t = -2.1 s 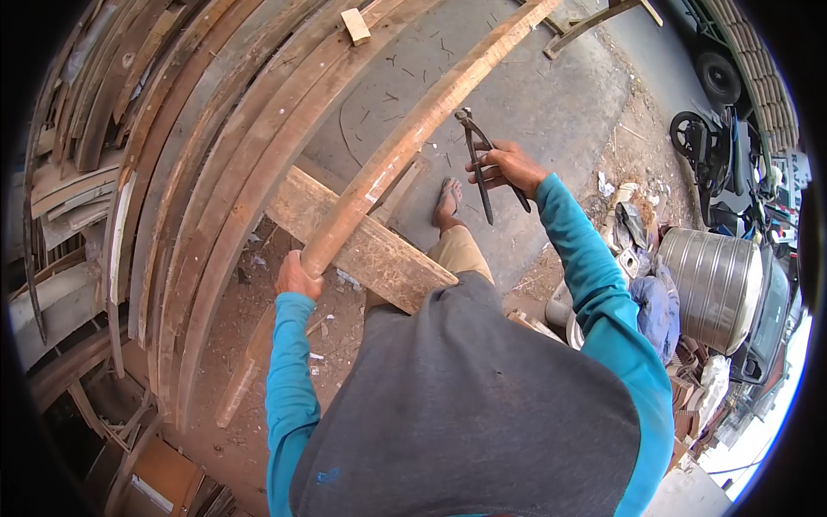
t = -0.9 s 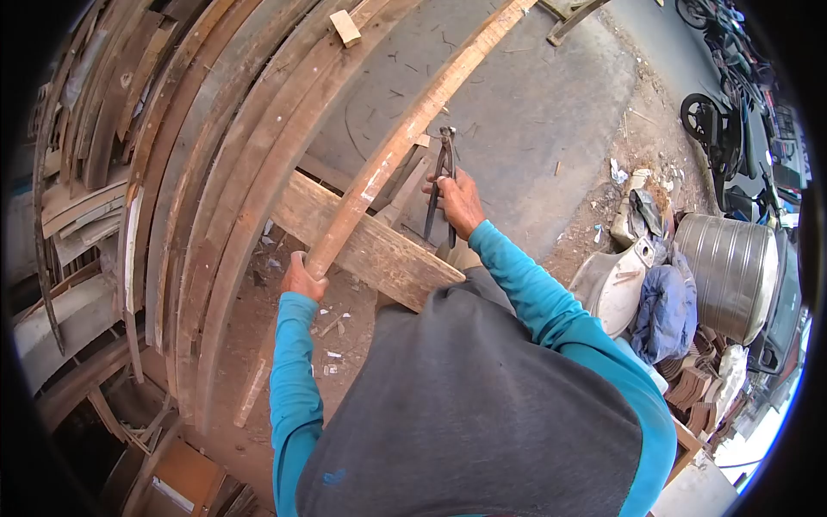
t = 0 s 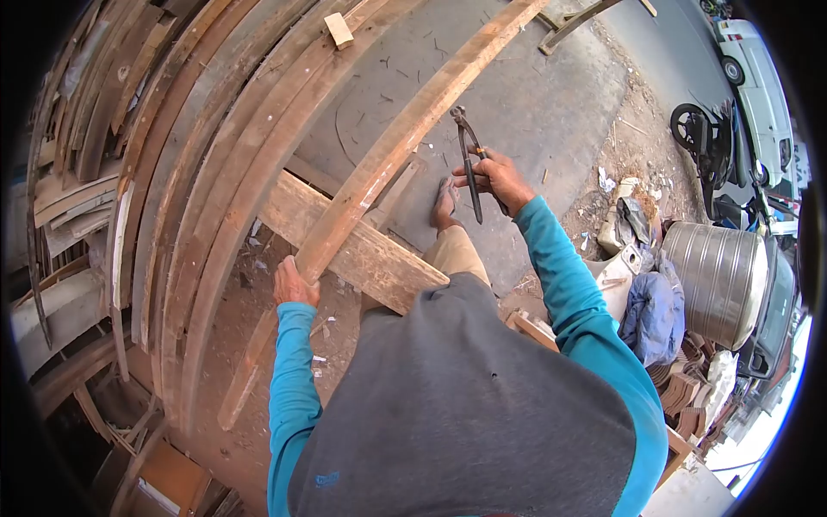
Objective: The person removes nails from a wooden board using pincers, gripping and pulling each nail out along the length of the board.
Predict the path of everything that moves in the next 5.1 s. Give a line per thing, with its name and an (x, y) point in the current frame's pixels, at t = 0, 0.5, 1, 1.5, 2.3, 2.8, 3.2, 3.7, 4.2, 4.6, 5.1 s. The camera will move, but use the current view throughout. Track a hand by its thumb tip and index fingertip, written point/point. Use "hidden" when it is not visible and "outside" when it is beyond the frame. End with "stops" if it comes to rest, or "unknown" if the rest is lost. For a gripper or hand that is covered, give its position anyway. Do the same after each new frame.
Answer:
metal pincers: (470, 153) (488, 132) (478, 114) (484, 122) (474, 113) (474, 109) (481, 104) (487, 139) (475, 134) (489, 126) (437, 178)
long wooden board: (398, 145) (399, 146) (399, 146) (397, 149) (388, 159) (431, 110) (434, 107) (407, 139) (410, 140) (408, 141) (391, 153)
right hand: (481, 168)/(469, 152) (496, 142)/(492, 144) (495, 135)/(493, 123) (495, 134)/(491, 123) (488, 130)/(489, 110) (500, 128)/(494, 107) (506, 114)/(509, 111) (494, 146)/(485, 144) (491, 135)/(475, 135) (492, 124)/(476, 135) (436, 185)/(429, 183)

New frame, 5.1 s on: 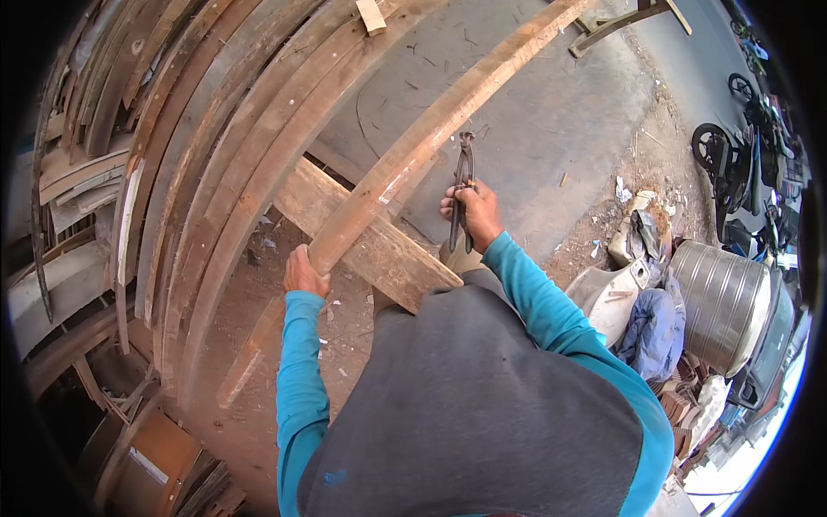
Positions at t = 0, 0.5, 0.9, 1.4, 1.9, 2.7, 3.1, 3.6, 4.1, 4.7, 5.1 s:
metal pincers: (463, 181) (517, 138) (519, 135) (493, 169) (533, 143) (532, 114) (490, 115) (536, 146) (542, 95) (546, 90) (522, 104)
long wooden board: (415, 147) (429, 135) (430, 139) (426, 113) (457, 82) (486, 77) (481, 74) (503, 43) (497, 67) (519, 51) (499, 63)
left hand: (326, 275)/(306, 247) (328, 277)/(306, 248) (328, 277)/(304, 249) (317, 268)/(294, 236) (417, 162)/(388, 122) (424, 159)/(408, 118) (421, 156)/(401, 122) (432, 137)/(415, 115) (436, 151)/(417, 112) (435, 160)/(417, 115) (435, 150)/(417, 112)
right hand: (460, 188)/(453, 185) (532, 144)/(512, 135) (515, 134)/(504, 142) (490, 174)/(483, 179) (540, 151)/(526, 141) (547, 115)/(529, 120) (486, 128)/(486, 133) (542, 162)/(528, 158) (559, 107)/(538, 99) (541, 102)/(540, 113) (522, 118)/(514, 118)

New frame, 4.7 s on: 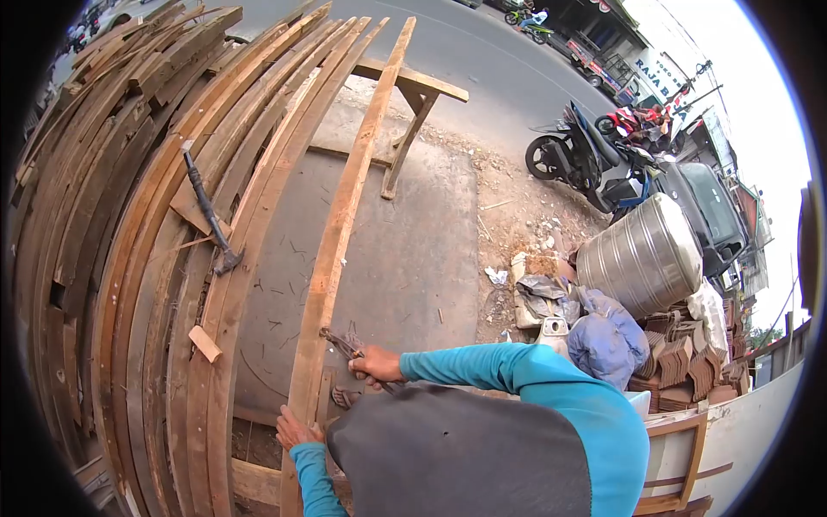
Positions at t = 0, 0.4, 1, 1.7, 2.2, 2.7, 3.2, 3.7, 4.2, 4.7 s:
metal pincers: (349, 349) (345, 353) (367, 325) (364, 326) (370, 303) (341, 330) (364, 317) (356, 288) (352, 292) (342, 338)
long wooden board: (320, 300) (311, 327) (317, 324) (316, 318) (317, 313) (321, 286) (319, 304) (321, 300) (325, 279) (314, 295)
right hand: (350, 364)/(355, 371) (350, 368)/(347, 366) (372, 326)/(366, 331) (371, 330)/(359, 327) (377, 301)/(367, 305) (334, 338)/(333, 346) (374, 322)/(360, 316) (378, 292)/(369, 289) (370, 298)/(374, 296) (336, 350)/(341, 358)

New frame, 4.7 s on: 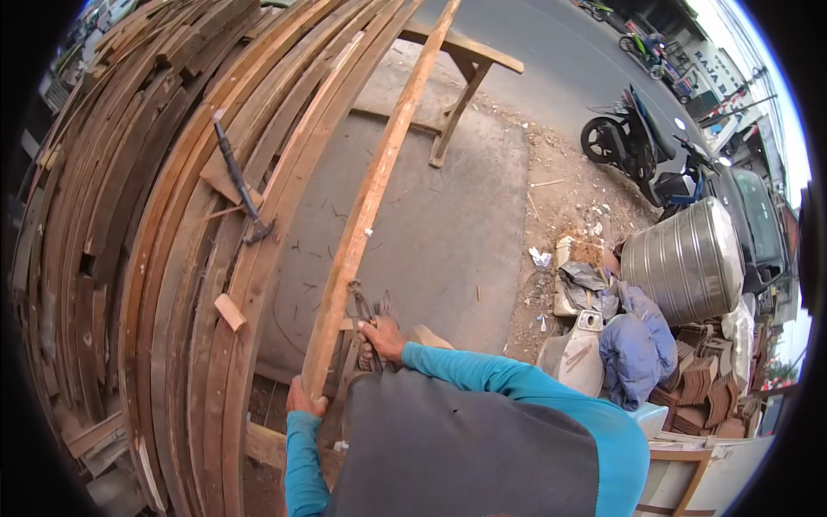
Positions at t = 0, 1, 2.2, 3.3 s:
metal pincers: (366, 317) (401, 272) (401, 270) (409, 364)
long wooden board: (344, 269) (355, 249) (355, 260) (358, 192)
right hand: (358, 329)/(363, 337) (412, 266)/(404, 268) (403, 268)/(401, 275) (520, 459)/(342, 369)

